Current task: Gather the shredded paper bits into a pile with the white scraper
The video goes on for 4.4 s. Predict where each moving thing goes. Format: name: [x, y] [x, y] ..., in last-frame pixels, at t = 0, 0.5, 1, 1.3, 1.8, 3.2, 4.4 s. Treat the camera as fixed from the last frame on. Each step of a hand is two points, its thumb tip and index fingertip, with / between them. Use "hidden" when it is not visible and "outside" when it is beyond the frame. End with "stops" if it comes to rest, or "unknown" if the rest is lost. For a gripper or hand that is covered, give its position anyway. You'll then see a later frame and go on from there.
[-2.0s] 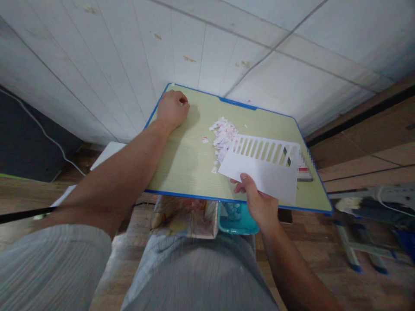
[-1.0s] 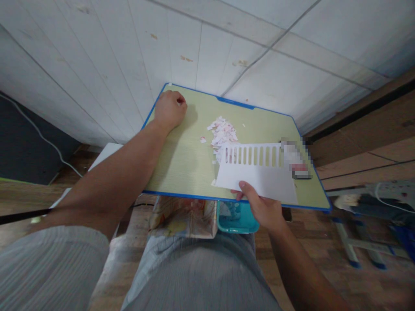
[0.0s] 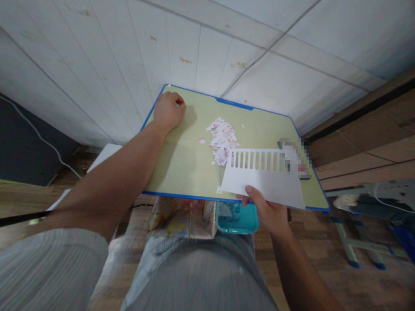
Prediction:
white slotted plastic scraper: [263, 175] [278, 177] [267, 167] [258, 167] [263, 171] [241, 174] [289, 175]
right hand: [244, 185]/[247, 205] [261, 187]/[264, 207] [247, 175]/[246, 189] [239, 176]/[242, 192] [243, 175]/[244, 196] [225, 187]/[228, 210] [265, 178]/[261, 192]

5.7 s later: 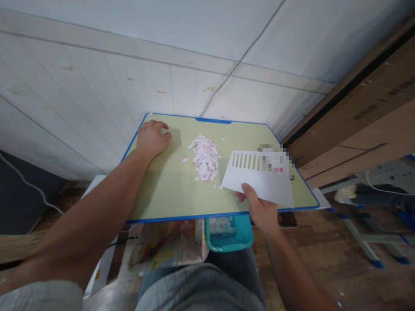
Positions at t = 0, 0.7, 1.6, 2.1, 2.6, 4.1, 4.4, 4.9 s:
white slotted plastic scraper: [259, 175] [251, 173] [255, 185] [246, 188] [233, 194] [251, 179] [246, 179] [243, 178]
left hand: [167, 133]/[168, 130] [162, 149]/[165, 142] [176, 137]/[176, 126] [179, 133]/[178, 125] [182, 133]/[181, 126] [178, 131]/[176, 121] [179, 130]/[176, 122] [156, 143]/[157, 140]
right hand: [242, 182]/[242, 201] [237, 184]/[236, 187] [236, 195]/[238, 212] [228, 199]/[233, 219] [214, 209]/[217, 230] [233, 187]/[234, 201] [230, 186]/[232, 207] [227, 187]/[229, 205]

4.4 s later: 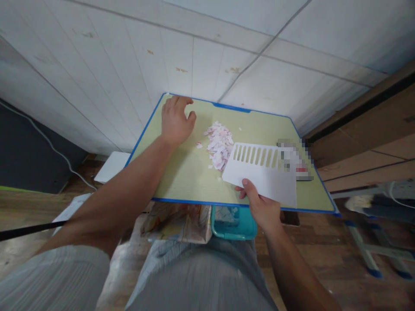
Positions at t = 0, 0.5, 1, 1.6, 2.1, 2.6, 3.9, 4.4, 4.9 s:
white slotted plastic scraper: [262, 172] [259, 171] [260, 172] [256, 174] [255, 175] [243, 176] [276, 124] [276, 124] [270, 127]
small bin lined with a patterned bag: [178, 222] [178, 222] [178, 222] [185, 224] [189, 225] [186, 221] stops
left hand: [195, 113]/[193, 104] [173, 124]/[173, 120] [124, 191]/[114, 191] [159, 208]/[171, 203] [162, 212]/[172, 204] unknown
right hand: [244, 177]/[243, 198] [241, 178]/[240, 196] [239, 180]/[243, 199] [237, 183]/[238, 195] [235, 183]/[237, 193] [224, 190]/[231, 205] [262, 135]/[260, 138] [258, 133]/[254, 137] [255, 137]/[252, 139]

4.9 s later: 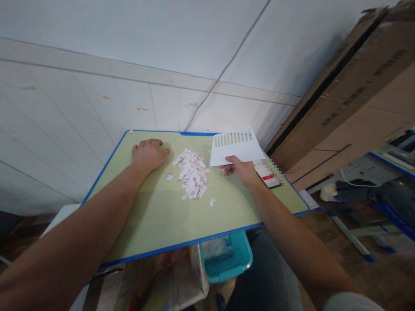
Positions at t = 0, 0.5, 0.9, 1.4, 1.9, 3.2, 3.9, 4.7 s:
white slotted plastic scraper: [235, 148] [235, 154] [246, 176] [249, 174] [206, 139] [201, 164] [217, 171] [253, 193]
pile of shredded paper bits: [193, 173] [193, 173] [193, 173] [193, 173] [192, 178] [180, 166] [179, 167] [196, 174]
left hand: [166, 149]/[161, 144] [167, 149]/[162, 145] [167, 149]/[163, 145] [169, 148]/[164, 144] [157, 146]/[159, 144] [154, 146]/[156, 142] [155, 145]/[157, 142] [162, 142]/[156, 144]
right hand: [224, 159]/[223, 161] [224, 165]/[226, 173] [232, 187]/[235, 202] [233, 184]/[235, 196] [197, 153]/[200, 159] [195, 182]/[198, 189] [202, 188]/[211, 206] [238, 208]/[248, 225]

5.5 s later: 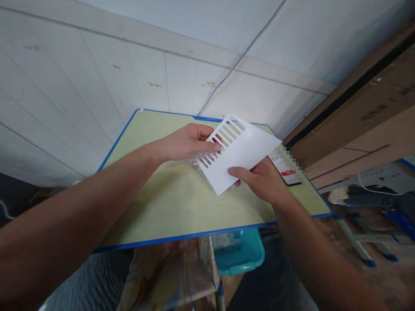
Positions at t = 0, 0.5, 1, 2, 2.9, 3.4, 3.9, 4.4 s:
white slotted plastic scraper: [236, 151] [204, 122] [207, 119] [275, 172] [247, 190] [244, 190] [252, 183] [277, 149]
left hand: [224, 142]/[219, 140] [205, 117]/[196, 118] [204, 114]/[199, 115] [177, 116]/[175, 119] [173, 126]/[167, 121] [177, 128]/[167, 125] [178, 128]/[169, 126] [172, 130]/[168, 124]
right hand: [226, 169]/[229, 171] [268, 162]/[280, 162] unknown

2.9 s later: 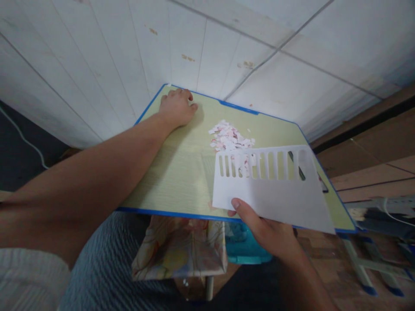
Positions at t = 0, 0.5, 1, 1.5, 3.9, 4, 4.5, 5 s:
white slotted plastic scraper: [269, 184] [266, 183] [278, 178] [309, 148] [259, 96] [269, 101] [307, 164] [307, 167]
left hand: [197, 106]/[192, 100] [201, 108]/[191, 104] [202, 109]/[193, 106] [196, 110]/[192, 103] [232, 100]/[230, 94] [240, 105]/[238, 98] [225, 108]/[223, 104] [215, 110]/[214, 102]
right hand: [233, 203]/[235, 215] [231, 203]/[233, 217] [249, 192]/[259, 210] [285, 161]/[288, 168] [297, 139]/[305, 144] [292, 135]/[292, 136] [275, 168]/[271, 185] [273, 172]/[269, 189]

